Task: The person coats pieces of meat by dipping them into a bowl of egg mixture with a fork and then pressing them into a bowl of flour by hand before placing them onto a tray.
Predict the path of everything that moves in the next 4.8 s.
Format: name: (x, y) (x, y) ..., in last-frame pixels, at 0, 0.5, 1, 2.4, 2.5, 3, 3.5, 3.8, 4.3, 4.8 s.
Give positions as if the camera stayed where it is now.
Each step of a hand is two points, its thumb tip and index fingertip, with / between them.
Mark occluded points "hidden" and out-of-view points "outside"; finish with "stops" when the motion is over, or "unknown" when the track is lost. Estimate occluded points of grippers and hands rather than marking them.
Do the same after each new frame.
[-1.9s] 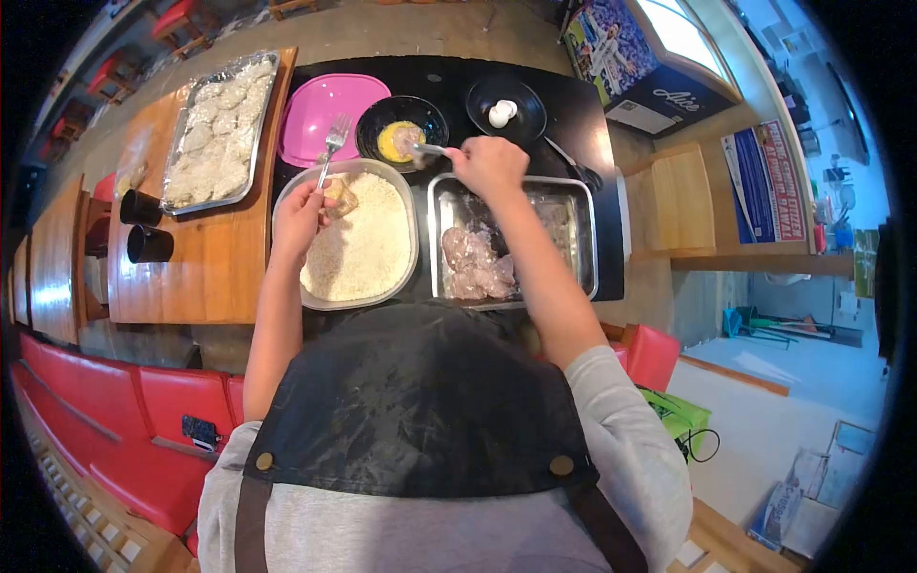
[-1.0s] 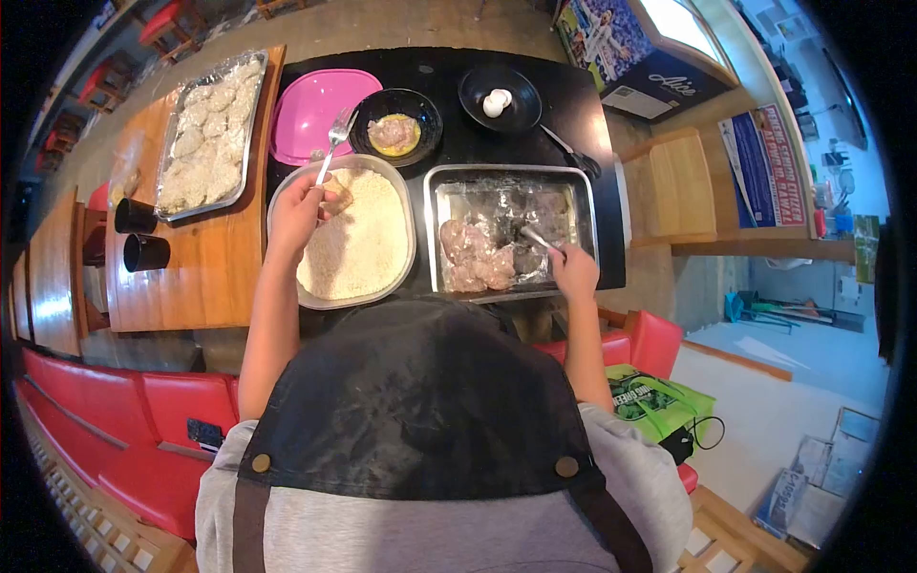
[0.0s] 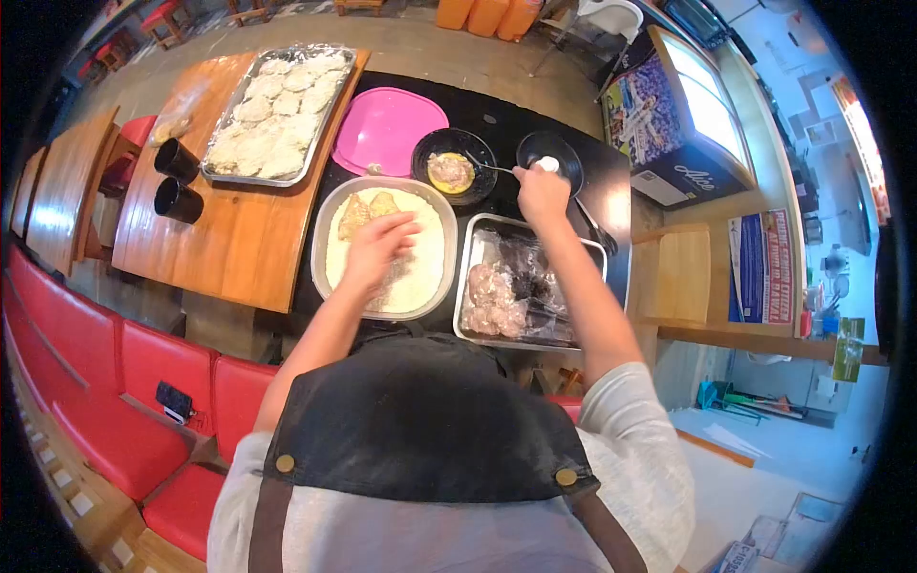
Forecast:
metal fork: (494, 168) (478, 179) (482, 162) (474, 189) (472, 192) (466, 196) (459, 192) (467, 196) (468, 182) (463, 175)
piece of raw meat: (456, 172) (445, 167) (444, 163) (449, 168) (449, 168) (453, 168) (456, 163) (461, 160) (453, 153) (452, 148)
left hand: (409, 223)/(413, 214) (242, 279)/(244, 279) (263, 258)/(261, 258) (264, 259)/(262, 259) (264, 259)/(262, 259) (264, 254)/(262, 255) (463, 204)/(457, 206) (458, 198)/(451, 202) (452, 195)/(447, 198) (433, 185)/(430, 190)
right hand: (525, 178)/(519, 173) (504, 181)/(496, 175) (511, 170)/(505, 163) (502, 189)/(503, 191) (498, 196)/(494, 196) (486, 209)/(485, 203) (458, 221)/(465, 213) (473, 222)/(476, 208) (480, 211)/(479, 196) (476, 194)/(474, 180)

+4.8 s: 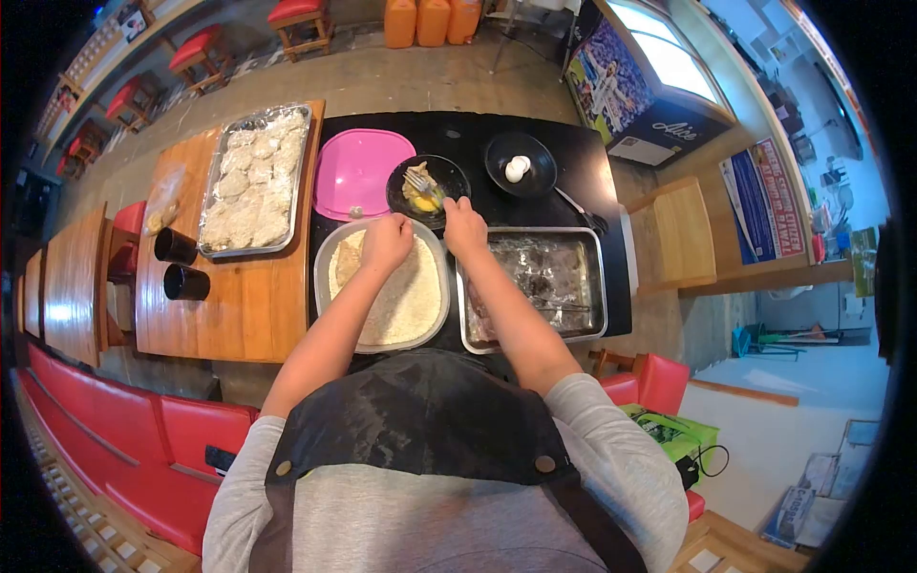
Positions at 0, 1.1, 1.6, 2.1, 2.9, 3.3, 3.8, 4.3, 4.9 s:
metal fork: (436, 199) (459, 187) (455, 207) (448, 206) (460, 198) (457, 201) (443, 200) (461, 199) (451, 198)
piece of raw meat: (420, 176) (430, 181) (426, 202) (430, 191) (421, 192) (419, 190) (420, 197) (421, 195) (409, 185)
piece of raw meat: (411, 188) (410, 185) (404, 197) (401, 194) (389, 192) (390, 191) (393, 202) (394, 199) (384, 195)
left hand: (408, 218)/(407, 222) (402, 210)/(402, 213) (336, 248)/(336, 253) (244, 317)/(245, 321) (221, 342)/(236, 362) stops
right hand: (453, 214)/(447, 201) (486, 204)/(478, 189) (478, 211)/(473, 208) (467, 209)/(463, 207) (477, 194)/(481, 197) (488, 201)/(480, 196) (460, 203)/(458, 196) (478, 207)/(479, 201) (480, 207)/(475, 198)

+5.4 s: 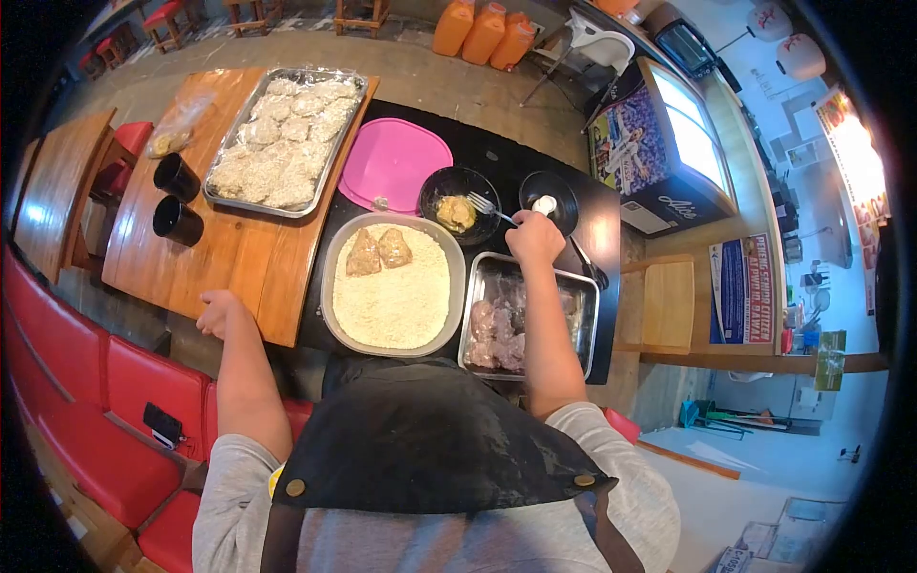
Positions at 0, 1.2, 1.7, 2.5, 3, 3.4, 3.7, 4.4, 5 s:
metal fork: (497, 213) (491, 227) (478, 223) (493, 223) (482, 256) (472, 253) (469, 241) (479, 224) (498, 202)
piece of raw meat: (460, 212) (464, 203) (452, 201) (469, 195) (435, 248) (429, 256) stops
right hand: (518, 229)/(515, 219) (501, 243)/(504, 233) (500, 234)/(495, 225) (512, 238)/(511, 231) (516, 261)/(510, 254) (493, 263)/(491, 260) (499, 256)/(495, 252) (501, 222)/(502, 223) (517, 215)/(517, 206)

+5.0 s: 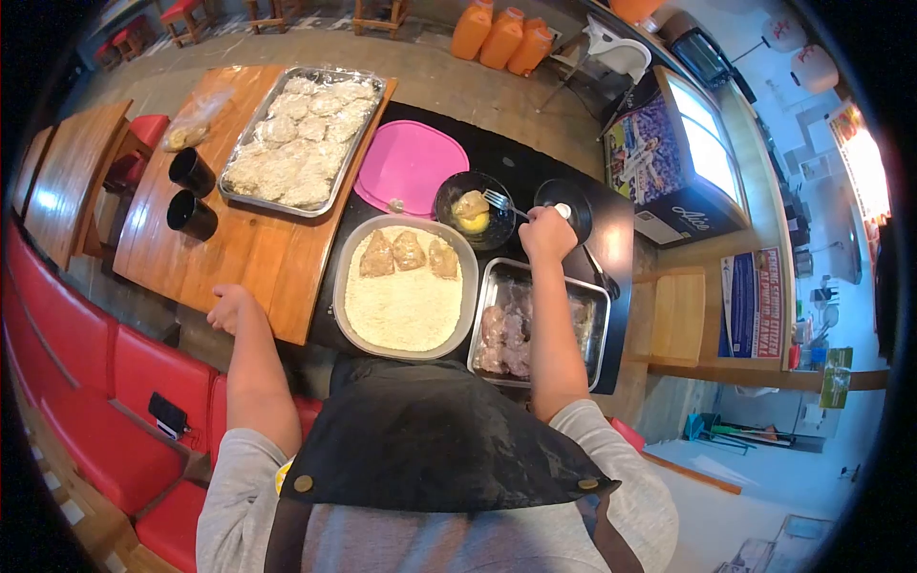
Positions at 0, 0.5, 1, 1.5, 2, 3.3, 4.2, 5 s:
metal fork: (513, 209) (501, 235) (502, 217) (493, 231) (487, 224) (502, 232) (410, 286) (498, 223)
piece of raw meat: (470, 206) (468, 216) (464, 202) (459, 199) (456, 192) (472, 197) (369, 288) (364, 296)
right hand: (532, 222)/(531, 214) (524, 230)/(530, 231) (532, 235)/(529, 228) (520, 237)/(519, 236) (511, 236)/(508, 232) (519, 246)/(521, 242) (436, 288)/(435, 282) (527, 240)/(526, 237)

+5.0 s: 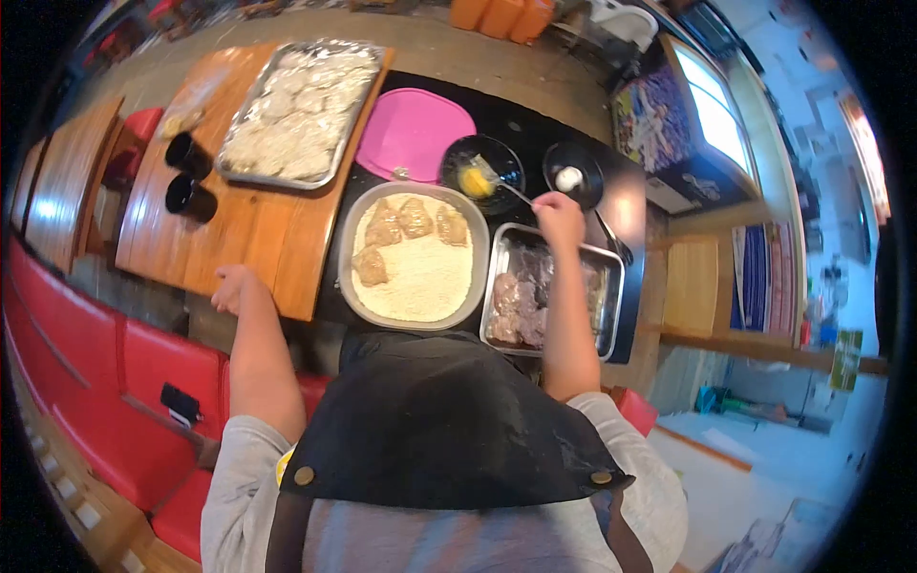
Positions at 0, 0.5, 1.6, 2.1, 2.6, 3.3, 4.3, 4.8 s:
metal fork: (507, 186) (511, 202) (504, 210) (504, 210) (504, 210) (504, 210) (504, 210) (495, 191)
metal tongs: hidden hidden (562, 300) (552, 306) (575, 304) (580, 305) (599, 294) (644, 273)
piece of raw meat: hidden hidden hidden hidden hidden (545, 296) (589, 302) (615, 268)
left hand: (217, 269)/(222, 298) (231, 258)/(230, 290) (228, 262)/(222, 288) (229, 260)/(225, 284) (387, 195)/(376, 178) (498, 248)/(499, 241) (431, 248)/(429, 239) (512, 243)/(517, 221)
right hand: (538, 204)/(537, 201) (520, 211)/(521, 205) (580, 314)/(584, 309) (571, 312)/(571, 313) (597, 310)/(596, 313) (606, 314)/(603, 309) (600, 291)/(598, 288) (668, 286)/(664, 275)

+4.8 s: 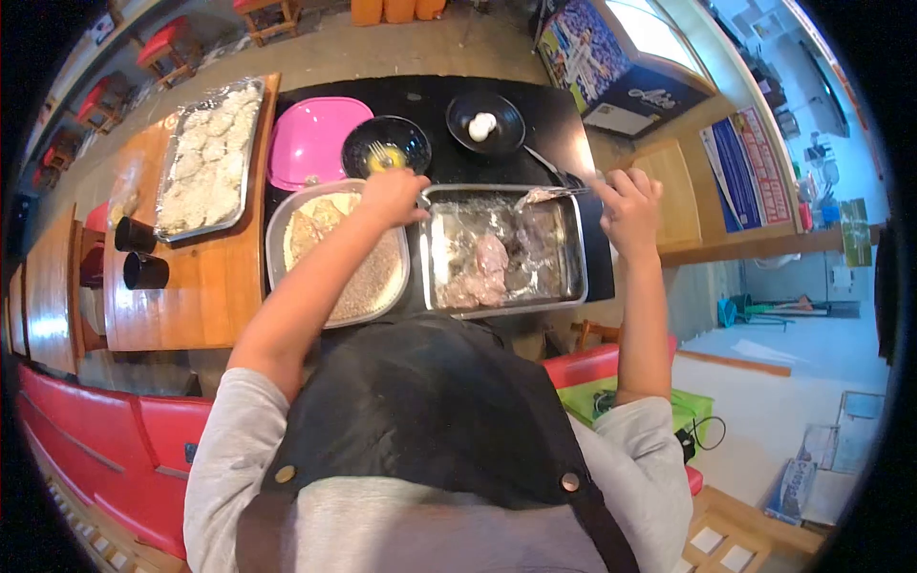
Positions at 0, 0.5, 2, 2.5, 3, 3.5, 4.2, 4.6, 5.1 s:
metal fork: (391, 165) (382, 154) hidden (426, 180) (423, 158) (407, 142) (411, 157) (412, 165) (401, 166)
metal tongs: (570, 191) (467, 116) (534, 273) hidden hidden hidden hidden hidden hidden
piece of raw meat: (534, 196) (438, 114) (386, 157) (386, 157) (380, 157) (369, 147) (379, 156) stops
left hand: (421, 209)/(419, 186) (402, 172)/(401, 177) (371, 198)/(377, 182) (428, 244)/(439, 224) (201, 283)/(204, 293) (207, 289)/(210, 305) stops
right hand: (605, 197)/(594, 184) (503, 121)/(499, 117) (545, 281)/(553, 268) (437, 197)/(431, 204) (436, 149)/(447, 142) (429, 145)/(432, 143) (426, 156)/(435, 153) (424, 164)/(433, 159) (418, 160)/(423, 155)

